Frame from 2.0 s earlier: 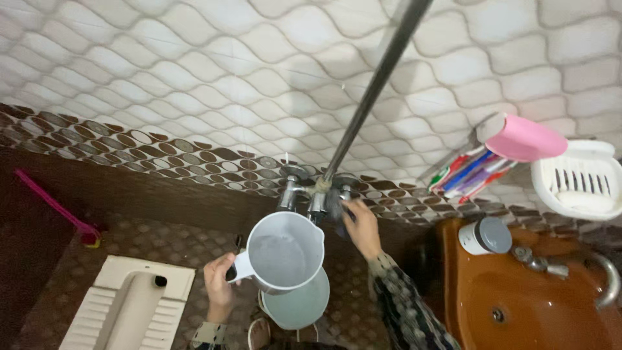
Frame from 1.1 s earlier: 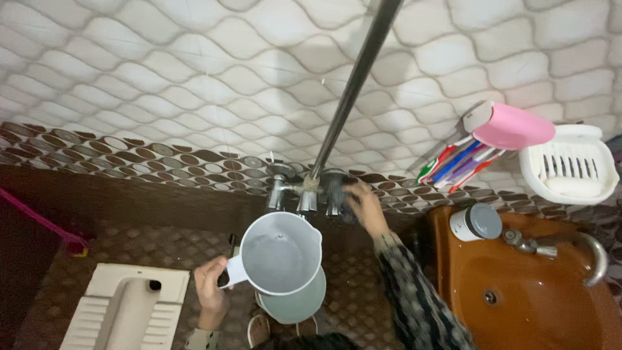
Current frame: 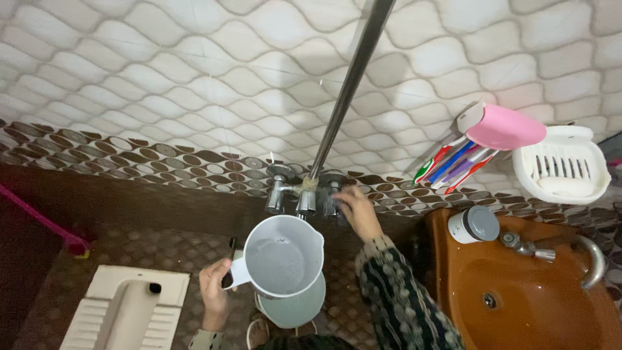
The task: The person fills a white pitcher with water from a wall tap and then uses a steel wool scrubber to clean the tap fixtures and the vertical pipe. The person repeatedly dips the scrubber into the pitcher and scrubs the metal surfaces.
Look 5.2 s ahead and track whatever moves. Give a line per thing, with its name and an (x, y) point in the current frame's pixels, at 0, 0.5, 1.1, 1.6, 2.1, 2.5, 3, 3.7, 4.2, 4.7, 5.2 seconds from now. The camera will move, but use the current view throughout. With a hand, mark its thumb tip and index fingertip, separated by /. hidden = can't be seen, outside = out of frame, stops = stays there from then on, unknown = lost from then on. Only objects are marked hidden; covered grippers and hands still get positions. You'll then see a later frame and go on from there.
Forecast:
white plastic pitcher: (283, 257) (285, 259) (283, 261) (284, 261) (276, 263) (268, 251) (274, 255) (265, 260) (243, 257) (241, 250) (238, 255)
steel wool scrubber: (329, 201) (345, 229) (330, 227) (306, 240) (299, 227) (308, 203) (307, 203) (265, 182) (271, 187) (264, 174) (267, 184)
left hand: (224, 263)/(234, 275) (227, 264)/(239, 274) (224, 269)/(236, 280) (232, 268)/(240, 272) (222, 272)/(233, 283) (209, 264)/(219, 277) (225, 291)/(241, 293) (213, 298)/(230, 301) (192, 297)/(208, 303) (188, 287)/(204, 287) (186, 293)/(204, 293)
right hand: (340, 207)/(334, 196) (348, 226)/(349, 213) (334, 234)/(326, 227) (323, 248)/(314, 229) (297, 228)/(289, 214) (324, 210)/(313, 200) (319, 203)/(308, 194) (279, 185)/(270, 175) (272, 186)/(267, 180) (271, 181)/(269, 181) (274, 190)/(269, 185)

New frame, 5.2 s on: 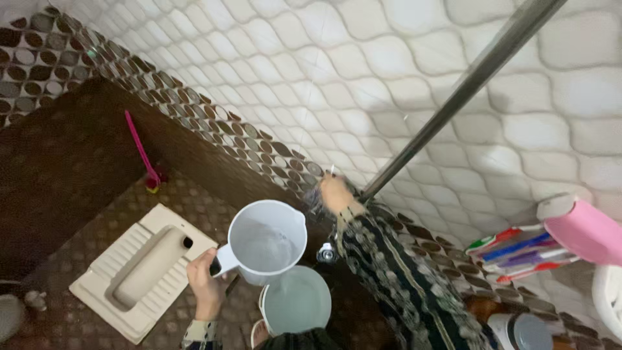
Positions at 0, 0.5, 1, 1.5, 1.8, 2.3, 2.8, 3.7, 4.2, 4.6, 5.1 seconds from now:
white plastic pitcher: (265, 241) (262, 253) (258, 242) (260, 247) (262, 253) (285, 260) (270, 262) (270, 263) (275, 298) (288, 286) (271, 276)
steel wool scrubber: (316, 194) (334, 190) (350, 189) (319, 196) (330, 248) (334, 246) (338, 250) (323, 270) (268, 306) (290, 288) (335, 250)
left hand: (211, 252)/(224, 259) (206, 264)/(219, 270) (203, 253)/(215, 258) (202, 261)/(216, 265) (205, 266)/(217, 270) (230, 265)/(242, 275) (213, 272)/(224, 282) (222, 280)/(232, 288) (229, 306)/(235, 311) (238, 292)/(246, 301) (219, 285)/(230, 297)
right hand: (320, 202)/(317, 196) (312, 199)/(311, 195) (320, 191)/(321, 186) (328, 197)/(327, 193) (341, 259)/(332, 246) (343, 252)/(337, 237) (342, 243)/(339, 233) (326, 290)/(319, 268) (273, 297)/(271, 295) (298, 295)/(291, 275) (343, 247)/(344, 236)

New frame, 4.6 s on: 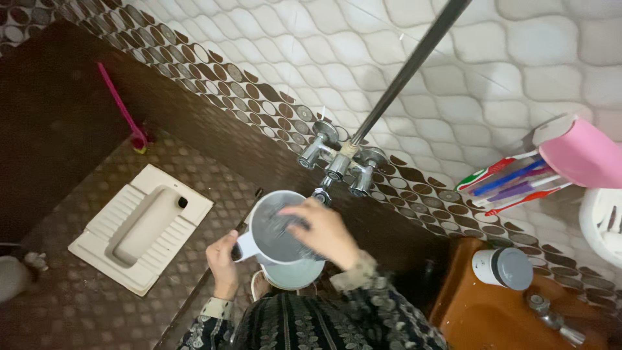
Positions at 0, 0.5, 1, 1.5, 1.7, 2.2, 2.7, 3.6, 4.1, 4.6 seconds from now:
white plastic pitcher: (282, 228) (265, 219) (268, 206) (246, 209) (247, 212) (271, 215) (271, 218) (279, 216) (281, 208) (270, 214)
steel wool scrubber: (283, 226) (328, 196) (334, 209) (325, 218) (335, 211) (326, 199) (334, 205) (375, 209) (373, 158) (382, 159)
left hand: (232, 234)/(241, 242) (213, 229)/(225, 240) (217, 215)/(228, 222) (194, 224)/(206, 234) (195, 224)/(207, 233) (219, 220)/(229, 230) (218, 225)/(229, 233) (224, 223)/(235, 233) (227, 213)/(238, 224) (213, 223)/(225, 235)
right hand: (291, 232)/(283, 214) (335, 192)/(336, 182) (333, 214)/(336, 202) (331, 217)/(333, 210) (341, 212)/(343, 201) (331, 191)/(333, 183) (346, 190)/(349, 185) (376, 200)/(377, 191) (379, 169)/(376, 156) (384, 164)/(384, 154)

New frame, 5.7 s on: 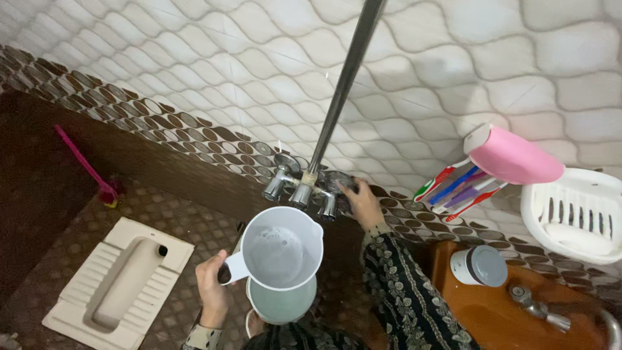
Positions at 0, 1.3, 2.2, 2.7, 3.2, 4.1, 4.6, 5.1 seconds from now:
white plastic pitcher: (281, 248) (287, 250) (297, 257) (311, 264) (287, 223) (290, 227) (266, 226) (255, 230)
steel wool scrubber: (340, 185) (358, 196) (303, 280) (299, 276) (342, 180) (358, 184) (327, 212) (332, 207)
left hand: (221, 255)/(233, 266) (226, 255)/(239, 268) (246, 259)/(253, 270) (260, 258)/(262, 273) (225, 231)/(235, 242) (228, 230)/(239, 244) (203, 240)/(214, 248) (191, 248)/(203, 255)
right hand: (350, 202)/(336, 184) (367, 205)/(358, 194) (289, 273)/(279, 265) (296, 294)/(285, 263) (350, 185)/(345, 169) (330, 185)/(333, 184) (334, 216)/(328, 207) (336, 208)/(329, 200)

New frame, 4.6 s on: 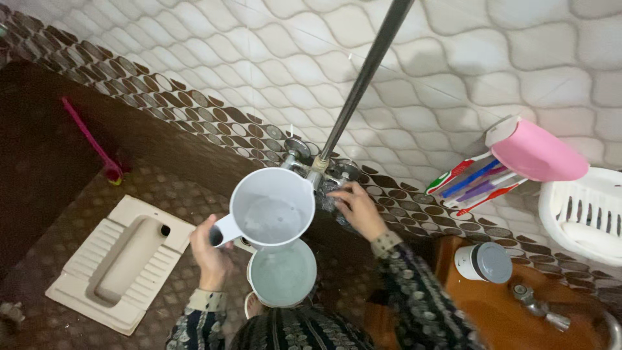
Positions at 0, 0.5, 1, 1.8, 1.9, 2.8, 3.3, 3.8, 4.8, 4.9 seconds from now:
white plastic pitcher: (271, 208) (260, 211) (259, 215) (257, 214) (257, 215) (237, 233) (253, 230) (241, 228) stops
steel wool scrubber: (332, 197) (338, 192) (326, 224) (334, 179) (334, 182) (307, 212) (318, 240) (283, 252) (297, 203) (308, 218)
left hand: (208, 218)/(218, 227) (196, 226)/(207, 233) (196, 225)/(205, 234) (195, 226)/(207, 233) (195, 226)/(208, 235) (171, 251)/(187, 259) (189, 244)/(205, 253) (179, 245)/(188, 251) stops
right hand: (339, 202)/(334, 193) (342, 194)/(335, 185) (333, 204)/(326, 199) (341, 184)/(334, 178) (338, 189)/(332, 182) (309, 204)/(309, 198) (319, 220)/(322, 214) (283, 241)/(286, 233) (308, 210)/(303, 199) (313, 210)/(314, 199)

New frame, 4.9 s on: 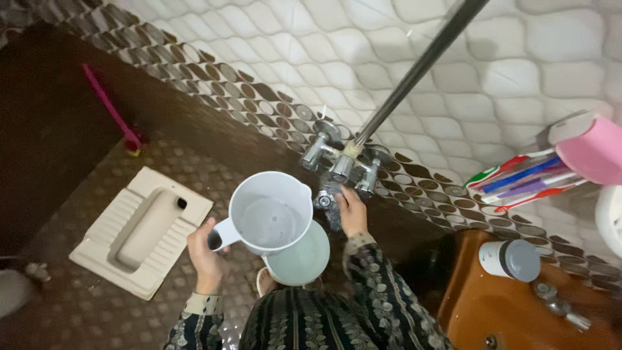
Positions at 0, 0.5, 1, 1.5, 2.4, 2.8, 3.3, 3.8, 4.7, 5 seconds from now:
white plastic pitcher: (269, 213) (267, 209) (245, 202) (256, 201) (300, 231) (283, 211) (287, 208) (287, 202) (254, 207) (264, 197)
steel wool scrubber: (333, 204) (342, 222) (329, 199) (321, 232) (298, 239) (331, 170) (349, 173) (344, 202) (302, 174) (315, 143)
left hand: (206, 221)/(216, 229) (206, 216)/(214, 224) (182, 215)/(191, 218) (193, 207)/(203, 214) (249, 228)/(256, 233) (224, 218)/(237, 228) (226, 215)/(237, 226) (229, 208)/(241, 218) (196, 222)/(207, 228) (206, 208)/(221, 216)
right hand: (339, 196)/(340, 185) (347, 209)/(345, 199) (303, 207)/(308, 198) (331, 213)/(328, 207) (288, 238)/(284, 218) (339, 177)/(332, 166) (356, 179)/(356, 168) (354, 188)/(365, 179) (310, 167)/(304, 164) (316, 144)/(312, 138)

